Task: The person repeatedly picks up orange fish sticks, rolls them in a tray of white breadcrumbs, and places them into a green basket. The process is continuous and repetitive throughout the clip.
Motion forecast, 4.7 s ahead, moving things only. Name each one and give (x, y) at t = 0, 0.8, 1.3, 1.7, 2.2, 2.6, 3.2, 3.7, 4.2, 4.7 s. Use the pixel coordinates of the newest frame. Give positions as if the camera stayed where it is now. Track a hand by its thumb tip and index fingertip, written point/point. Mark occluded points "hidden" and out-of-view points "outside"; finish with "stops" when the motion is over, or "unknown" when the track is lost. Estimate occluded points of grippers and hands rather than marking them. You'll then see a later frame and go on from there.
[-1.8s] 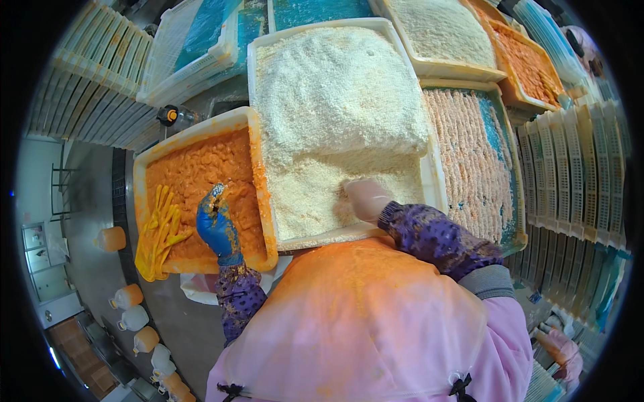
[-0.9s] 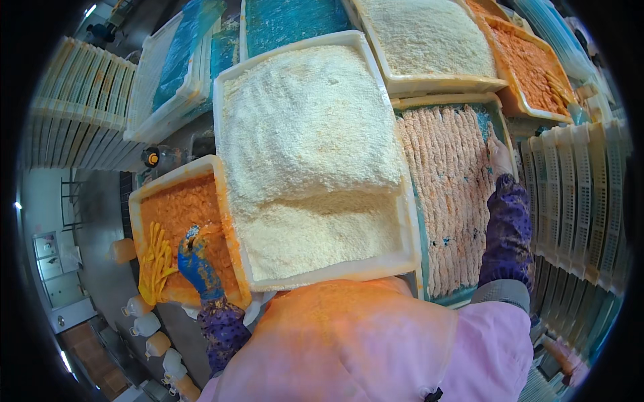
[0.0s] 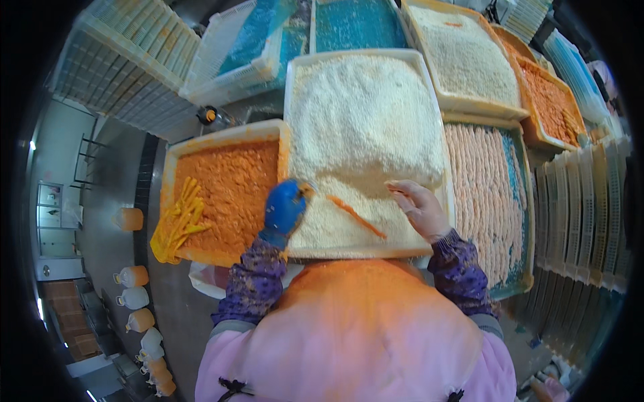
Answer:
orange fish stick: (356, 216) (369, 230) (351, 224) (485, 187) (515, 168) (512, 160) hidden hidden hidden hidden
orange fish stick: hidden hidden hidden hidden hidden hidden (265, 205) (230, 223) (356, 209) (336, 200)
left hand: (304, 191)/(303, 187) (282, 205)/(281, 202) (273, 196)/(272, 189) (246, 221)/(245, 219) (245, 238)/(242, 236) (243, 236)/(239, 231) (264, 218)/(261, 207) (231, 221)/(232, 212) (330, 210)/(341, 195) (266, 179)/(268, 173)
right hand: (401, 194)/(397, 184) (362, 228)/(369, 221) (345, 221)/(348, 217) (498, 181)/(483, 173) (521, 156)/(516, 158) (518, 154)/(513, 154) (424, 201)/(424, 189) (379, 220)/(377, 207) (403, 201)/(404, 196) (344, 218)/(347, 206)

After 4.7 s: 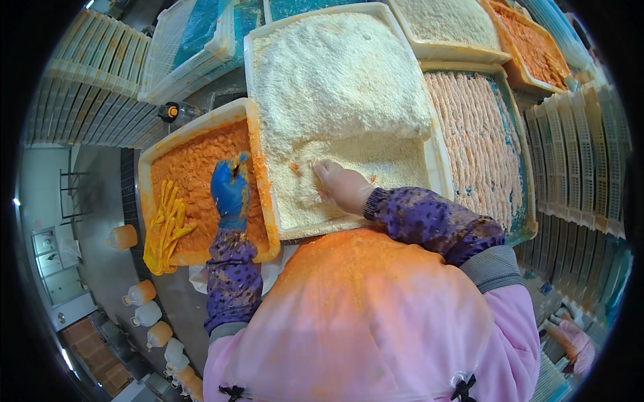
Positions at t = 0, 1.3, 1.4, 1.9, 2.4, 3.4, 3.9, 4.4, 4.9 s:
orange fish stick: hidden (241, 190) (239, 193) (219, 197) (313, 178) (325, 172) (349, 174) (400, 160) (510, 131)
left hand: (238, 166)/(239, 160) (239, 196)/(238, 190) (236, 198)/(235, 191) (211, 207)/(214, 201) (285, 189)/(285, 182) (242, 190)/(237, 187) (247, 190)/(245, 189) (246, 192)/(244, 190) (239, 192)/(240, 193)
right hand: (329, 190)/(330, 176) (527, 211)/(530, 214) (526, 209)/(531, 208) (374, 190)/(368, 172) (386, 165)/(381, 166) (370, 172)/(366, 154) (348, 190)/(343, 163) (403, 165)/(384, 151) (513, 118)/(512, 112)

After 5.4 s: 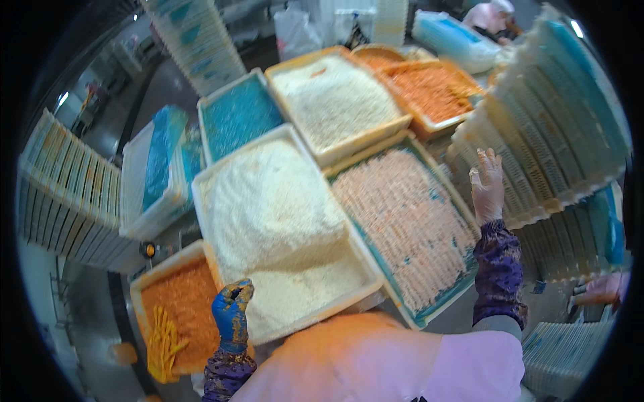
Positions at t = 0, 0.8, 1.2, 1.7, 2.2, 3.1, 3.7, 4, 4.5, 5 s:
white perforated plastic basket: (586, 95) hidden (603, 112) (559, 185) (421, 213) (409, 222) stops
blue-green plastic liner sheet: (589, 90) (599, 85) (611, 107) (576, 155) (446, 219) (411, 233) (408, 241) (415, 237) (483, 241) (513, 253)
left hand: (250, 292)/(246, 283) (352, 249)/(353, 239) (367, 265)/(373, 254) (330, 262)/(336, 252) (263, 256)/(262, 246) (293, 247)/(292, 240) (308, 253)/(307, 247) (325, 265)/(323, 249) (368, 212)/(365, 198) (432, 213)/(440, 189)

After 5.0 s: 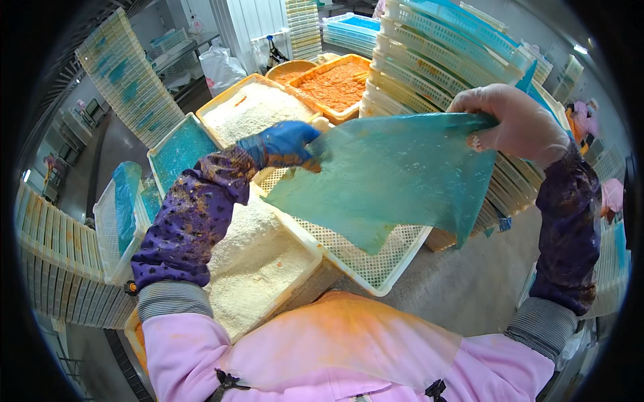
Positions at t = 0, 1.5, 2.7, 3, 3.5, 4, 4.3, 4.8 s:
white perforated plastic basket: (347, 206) (341, 201) (321, 195) stops
blue-green plastic liner sheet: (392, 176) (341, 196) (312, 196) stops
left hand: (317, 174)/(322, 155) (262, 186)/(255, 192) (183, 329)/(180, 324) (184, 322)/(182, 318) (189, 321)/(188, 315) stops
right hand: (478, 148)/(455, 117) (384, 278)/(379, 276) (239, 248)/(233, 226) (261, 280)/(263, 265) (225, 277)/(216, 259) (208, 288)/(203, 273) (231, 292)/(229, 283) (268, 241)/(272, 218)

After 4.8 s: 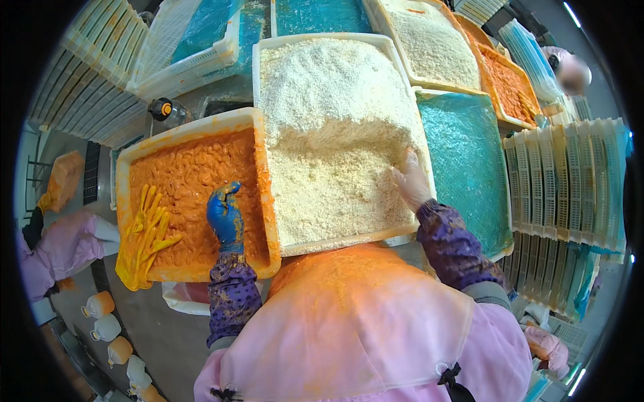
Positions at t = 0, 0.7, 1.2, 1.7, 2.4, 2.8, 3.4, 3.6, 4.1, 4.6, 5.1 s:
right hand: (392, 167)/(409, 149) (320, 194)/(322, 182) (350, 190)/(356, 172) (353, 196)/(340, 182) (362, 177)/(352, 157) (359, 181)/(352, 163) (342, 183)/(337, 189) (323, 241)/(329, 243) (317, 230)/(317, 236) (388, 176)/(391, 160) (332, 181)/(329, 170)

